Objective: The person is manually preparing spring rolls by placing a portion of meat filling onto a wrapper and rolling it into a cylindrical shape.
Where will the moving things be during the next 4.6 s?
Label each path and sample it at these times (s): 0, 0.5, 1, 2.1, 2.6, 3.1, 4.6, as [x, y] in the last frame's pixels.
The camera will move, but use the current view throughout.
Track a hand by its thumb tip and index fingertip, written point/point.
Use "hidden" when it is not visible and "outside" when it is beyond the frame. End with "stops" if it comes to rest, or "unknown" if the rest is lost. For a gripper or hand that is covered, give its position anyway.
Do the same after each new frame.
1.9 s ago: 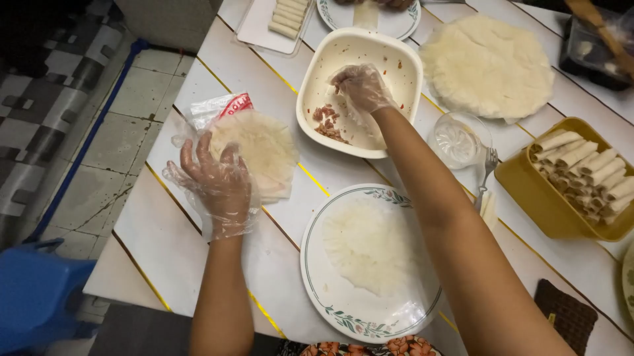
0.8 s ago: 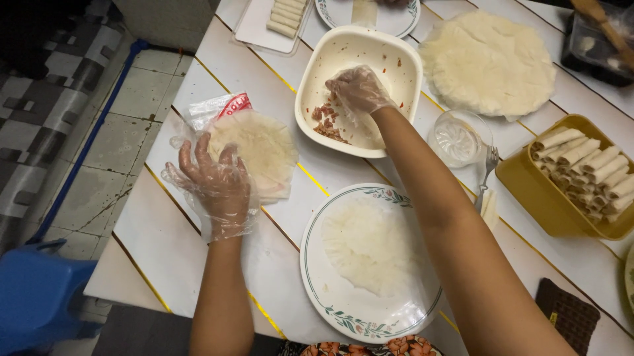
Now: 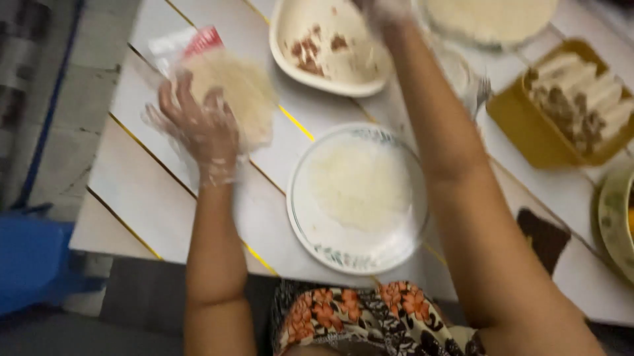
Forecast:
small portion of meat filling: [352, 121] [381, 189] [435, 177] [451, 181] [419, 192] [370, 214] [365, 195]
left hand: [224, 104]/[213, 94] [329, 177]/[329, 165] [373, 150]/[381, 131] [366, 157]/[373, 130] [347, 201]/[343, 180] [328, 184]/[322, 174] [355, 206]/[354, 199]
right hand: [365, 33]/[343, 48] [385, 194]/[379, 175] [435, 180]/[437, 167] [454, 185]/[455, 170] [419, 195]/[420, 183] [367, 219]/[365, 210] [370, 198]/[369, 192]

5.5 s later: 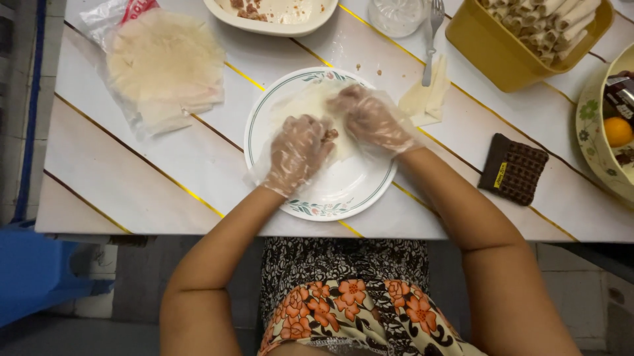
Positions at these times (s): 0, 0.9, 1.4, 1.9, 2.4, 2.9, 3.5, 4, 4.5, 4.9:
left hand: [330, 145]/[326, 129] [320, 146]/[320, 141] [319, 146]/[319, 140] [320, 144]/[318, 138] [322, 143]/[319, 139] [321, 141]/[314, 135] [321, 144]/[321, 130] [280, 129]/[272, 117] [290, 102]/[288, 95] [323, 136]/[318, 131]
right hand: [341, 121]/[333, 112] [331, 142]/[327, 137] [333, 141]/[329, 134] [333, 141]/[329, 134] [333, 141]/[330, 134] [330, 139]/[329, 132] [336, 138]/[331, 127] [348, 108]/[344, 99] [347, 102]/[334, 84] [326, 135]/[325, 125]

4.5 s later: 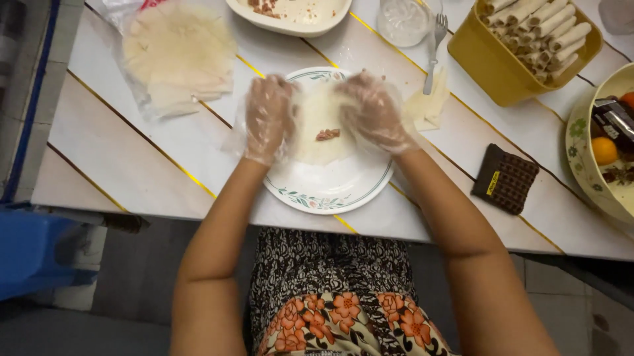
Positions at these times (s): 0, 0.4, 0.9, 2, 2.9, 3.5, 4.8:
left hand: [291, 100]/[290, 93] [321, 135]/[317, 131] [324, 138]/[321, 131] [313, 139]/[313, 131] [319, 133]/[315, 123] [312, 132]/[311, 124] [238, 91]/[238, 75]
right hand: [346, 104]/[335, 86] [324, 134]/[324, 124] [330, 136]/[328, 128] [336, 137]/[335, 130] [332, 134]/[328, 125] [329, 131]/[326, 121] [277, 124]/[276, 130]

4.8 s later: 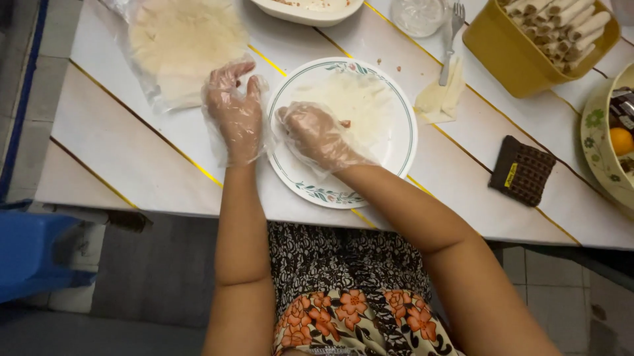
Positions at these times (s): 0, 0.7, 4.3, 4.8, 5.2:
left hand: [250, 83]/[252, 66] [318, 126]/[324, 113] [292, 130]/[303, 129] [338, 92]/[348, 87] [364, 78]/[363, 81]
right hand: [289, 118]/[287, 125] [341, 117]/[347, 112] [364, 79]/[338, 81] [409, 80]/[401, 92] [414, 92]/[405, 78]

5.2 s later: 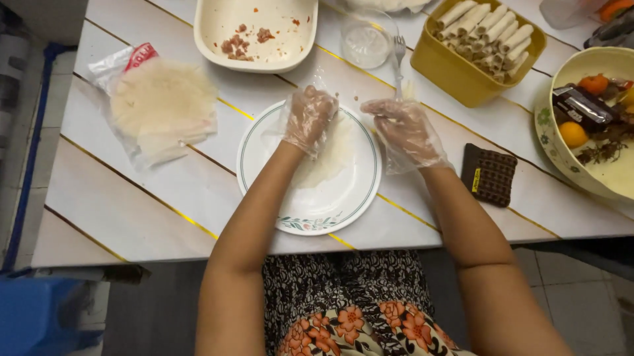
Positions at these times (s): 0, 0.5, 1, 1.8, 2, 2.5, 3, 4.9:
thin round spring roll wrapper: [325, 148] [317, 148] [311, 148] [312, 146] [309, 146] [308, 147] stops
left hand: [334, 109]/[334, 112] [315, 114]/[315, 104] [290, 113]/[289, 100] [287, 114]/[294, 106] [273, 117]/[280, 105] [290, 123]/[290, 126] [296, 122]/[295, 124] [283, 158]/[284, 162]
right hand: [373, 119]/[362, 108] [338, 133]/[331, 113] [317, 127]/[304, 117] [337, 107]/[317, 97] [323, 150]/[314, 133] [308, 165]/[304, 160] [307, 157]/[310, 159] [343, 70]/[335, 73]

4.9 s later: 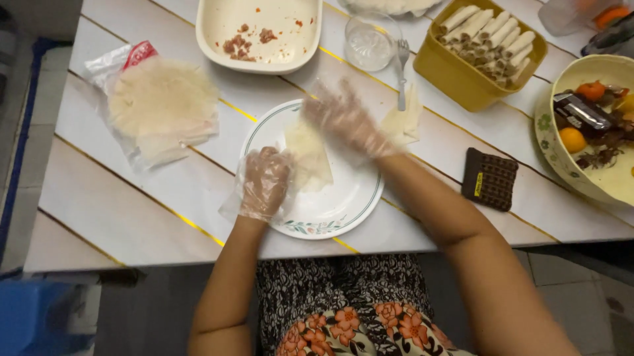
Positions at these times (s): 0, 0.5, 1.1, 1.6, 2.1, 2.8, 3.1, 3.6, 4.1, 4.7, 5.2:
thin round spring roll wrapper: [309, 154] [311, 151] [311, 150] [309, 151] [306, 143] [307, 141] [305, 142] [307, 143] [307, 139] [305, 135] [303, 131]
left hand: [286, 161]/[286, 166] [296, 156]/[303, 151] [276, 157]/[284, 150] [299, 170]/[299, 173] [302, 174]/[301, 163] [311, 154]/[307, 153] [301, 151]/[295, 135] [304, 160]/[302, 159] [287, 155]/[286, 154] [313, 160]/[306, 161] [293, 140]/[294, 149]
right hand: [348, 74]/[340, 76] [361, 80]/[360, 58] [335, 152]/[313, 138] [328, 164]/[304, 160] [324, 169]/[314, 161] [327, 155]/[324, 147] [317, 164]/[311, 158] [315, 156]/[312, 148] [313, 153]/[309, 145] [305, 146]/[307, 142] [307, 149]/[306, 145]

